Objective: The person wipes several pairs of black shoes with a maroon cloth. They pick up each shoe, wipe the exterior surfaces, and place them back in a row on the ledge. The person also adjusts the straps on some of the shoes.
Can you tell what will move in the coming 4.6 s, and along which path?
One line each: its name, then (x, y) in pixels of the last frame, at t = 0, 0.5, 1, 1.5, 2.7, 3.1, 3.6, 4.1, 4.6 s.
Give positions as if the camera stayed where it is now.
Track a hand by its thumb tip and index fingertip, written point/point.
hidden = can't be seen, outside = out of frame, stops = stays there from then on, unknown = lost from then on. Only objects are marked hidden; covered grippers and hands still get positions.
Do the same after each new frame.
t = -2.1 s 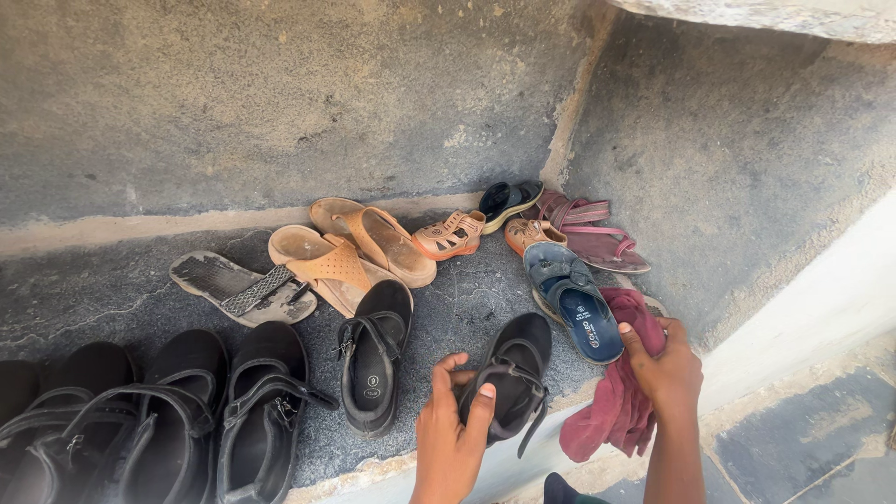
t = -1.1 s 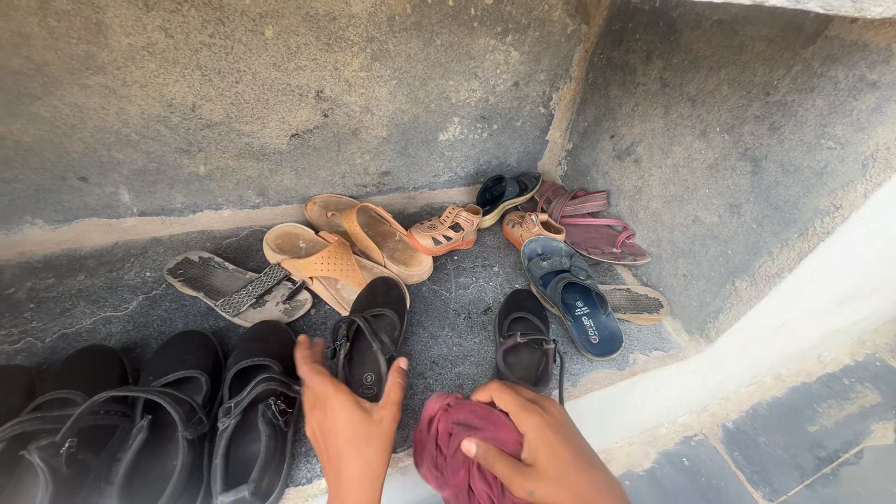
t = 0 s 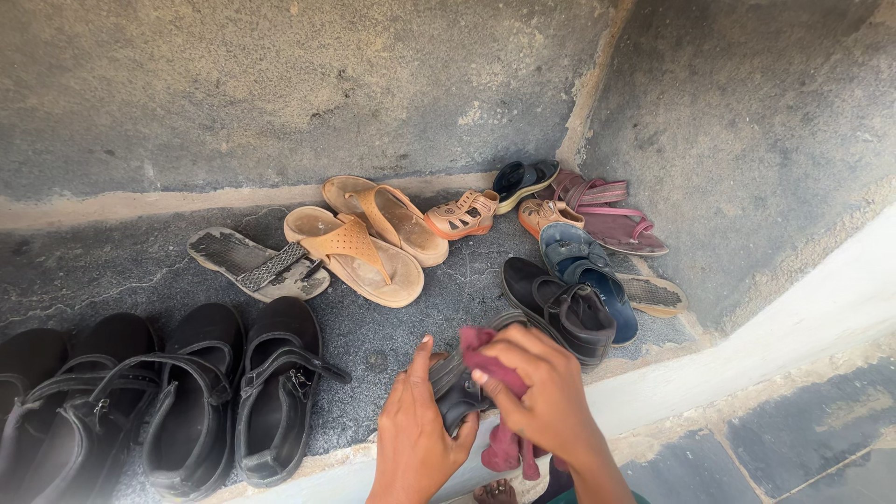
maroon cloth: (501, 385) (501, 426) (518, 420) (497, 427) (450, 435) (427, 436) (509, 400) (508, 411) (470, 388)
black strap shoe: (466, 381) (456, 392) (464, 385) (461, 392) (425, 342) (386, 325) (461, 364) (463, 389) (484, 377)
left hand: (470, 413)/(421, 339) (457, 418)/(413, 341) (460, 416)/(411, 339) (455, 416)/(410, 335) (380, 367)/(354, 331) (351, 368)/(350, 345) (419, 389)/(415, 364) (448, 416)/(410, 353) (455, 414)/(402, 351)
right hand: (474, 380)/(480, 357) (471, 384)/(482, 370) (485, 358)/(488, 342) (480, 380)/(477, 368) (444, 381)/(453, 376) (401, 409)/(414, 394) (537, 312)/(544, 306) (482, 362)/(482, 347) (442, 449)/(436, 430)

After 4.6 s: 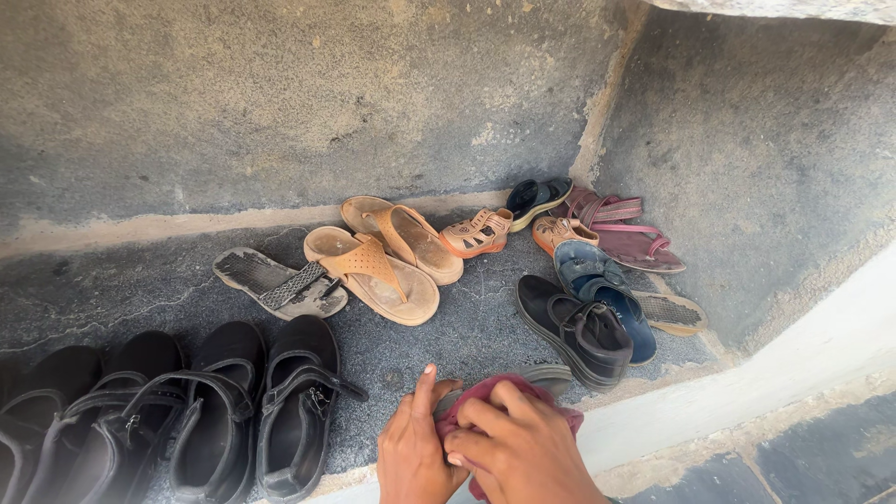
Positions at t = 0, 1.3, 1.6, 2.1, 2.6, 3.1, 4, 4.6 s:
maroon cloth: (490, 403) (499, 398) (477, 408) (429, 424) (442, 437) (698, 411) (667, 336) (667, 336)
black strap shoe: (504, 392) (440, 367) (435, 363) (360, 343) (386, 338) (415, 340) (379, 352) (385, 351)
tan flip-flop: (372, 276) (372, 276) (372, 276) (372, 276) (372, 276) (372, 276) (336, 279) (299, 291)
left hand: (476, 429)/(423, 366) (407, 401)/(362, 355) (400, 396)/(357, 359) (349, 391)/(330, 364) (382, 386)/(375, 352) (406, 382)/(396, 367) (389, 394)/(354, 371) (395, 387)/(359, 370)
right hand: (463, 464)/(457, 445) (510, 345)/(505, 342) (494, 359)/(491, 354) (389, 459)/(403, 430) (439, 384)/(447, 379) (729, 312)/(740, 314) (422, 369)/(409, 341) (442, 352)/(434, 322)

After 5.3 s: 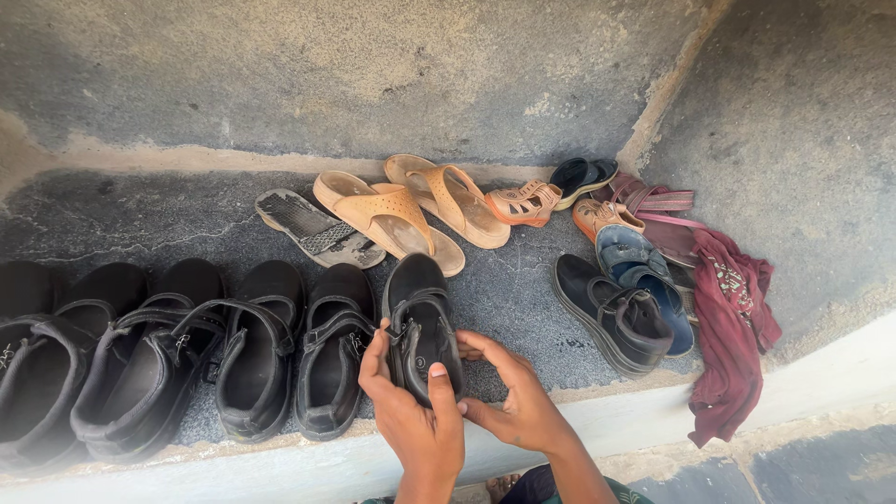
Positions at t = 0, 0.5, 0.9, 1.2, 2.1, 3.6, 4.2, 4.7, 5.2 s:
black strap shoe: (612, 314) (612, 314) (612, 314) (612, 314) (612, 314) (613, 311) (611, 309) (584, 312) (498, 333)
black strap shoe: (421, 326) (413, 340) (412, 343) (412, 339) (411, 336) (435, 332) stops
left hand: (435, 363)/(383, 336) (430, 366)/(386, 341) (440, 373)/(403, 348) (443, 373)/(396, 346) (445, 368)/(395, 343) (557, 386)/(536, 354) (556, 374)/(536, 343) (553, 381)/(541, 356) (474, 381)/(458, 380)
right hand: (451, 409)/(457, 331) (440, 420)/(449, 338) (442, 410)/(447, 339) (445, 413)/(448, 330) (441, 402)/(448, 330) (634, 355)/(657, 325) (624, 345)/(642, 329) (608, 345)/(623, 333) (511, 369)/(523, 355)

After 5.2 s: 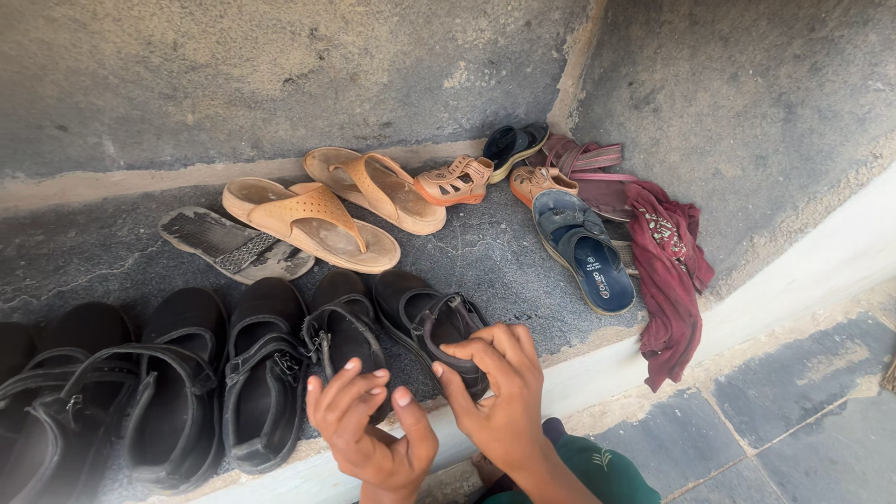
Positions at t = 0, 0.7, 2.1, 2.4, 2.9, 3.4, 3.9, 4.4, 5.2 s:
black strap shoe: (433, 326) (409, 325) (400, 321) stops
left hand: (399, 387)/(377, 391) (351, 381)/(346, 368) (365, 367)/(348, 348) (367, 365)/(354, 347) stops
right hand: (439, 365)/(447, 350) (396, 364)/(406, 356) (383, 364)/(398, 356) stops

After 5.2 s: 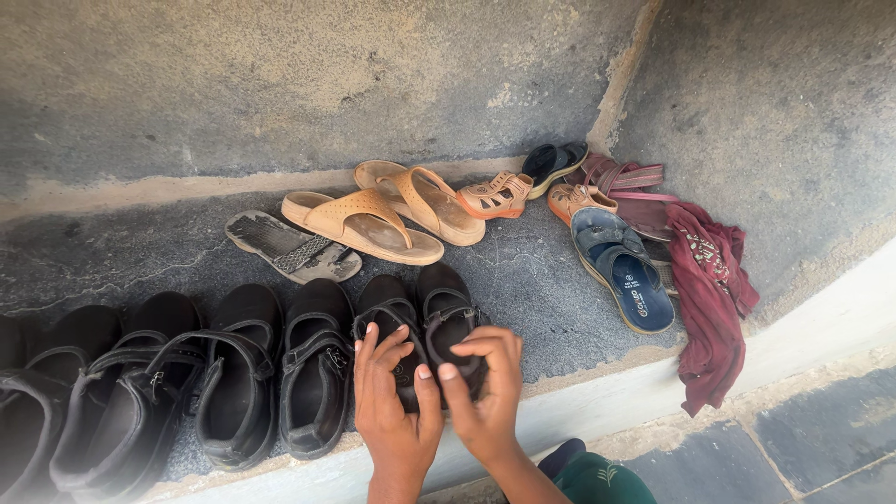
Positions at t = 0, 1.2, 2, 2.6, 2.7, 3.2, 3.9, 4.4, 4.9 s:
black strap shoe: (389, 336) (395, 347) (395, 352) (394, 353) stops
left hand: (420, 366)/(405, 347) (396, 378)/(356, 344) (401, 371)/(370, 346) (404, 372)/(367, 347) (405, 373)/(368, 347) (408, 376)/(372, 346) (412, 374)/(350, 343) (405, 372)/(369, 345) (406, 373)/(377, 347)
right hand: (443, 366)/(455, 350) (500, 327)/(488, 303) (491, 332)/(481, 307) (494, 335)/(484, 308) (495, 335)/(495, 308) (493, 336)/(489, 321) (495, 336)/(491, 314) (501, 331)/(501, 315) (450, 339)/(470, 318)

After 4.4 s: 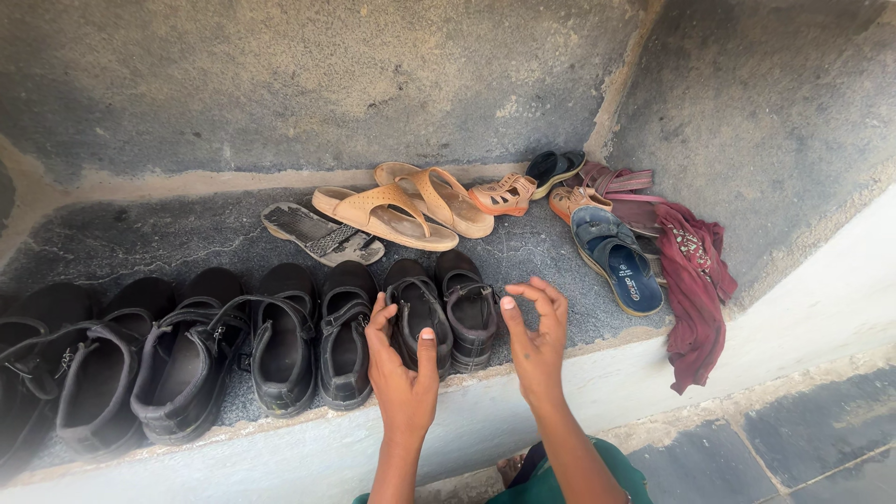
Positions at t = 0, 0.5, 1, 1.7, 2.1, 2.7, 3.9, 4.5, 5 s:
left hand: (426, 329)/(395, 307) (427, 329)/(402, 308) (427, 329)/(403, 308) (392, 332)/(380, 304) (398, 333)/(374, 305) (397, 333)/(367, 307) (400, 329)/(372, 311) stops
right hand: (507, 300)/(508, 289) (463, 308)/(480, 293) (466, 299)/(469, 302) (435, 315)/(436, 302) (408, 294)/(386, 286) (394, 301)/(401, 292) (401, 290)/(404, 283) (401, 298)/(402, 287) (399, 304)/(401, 294)

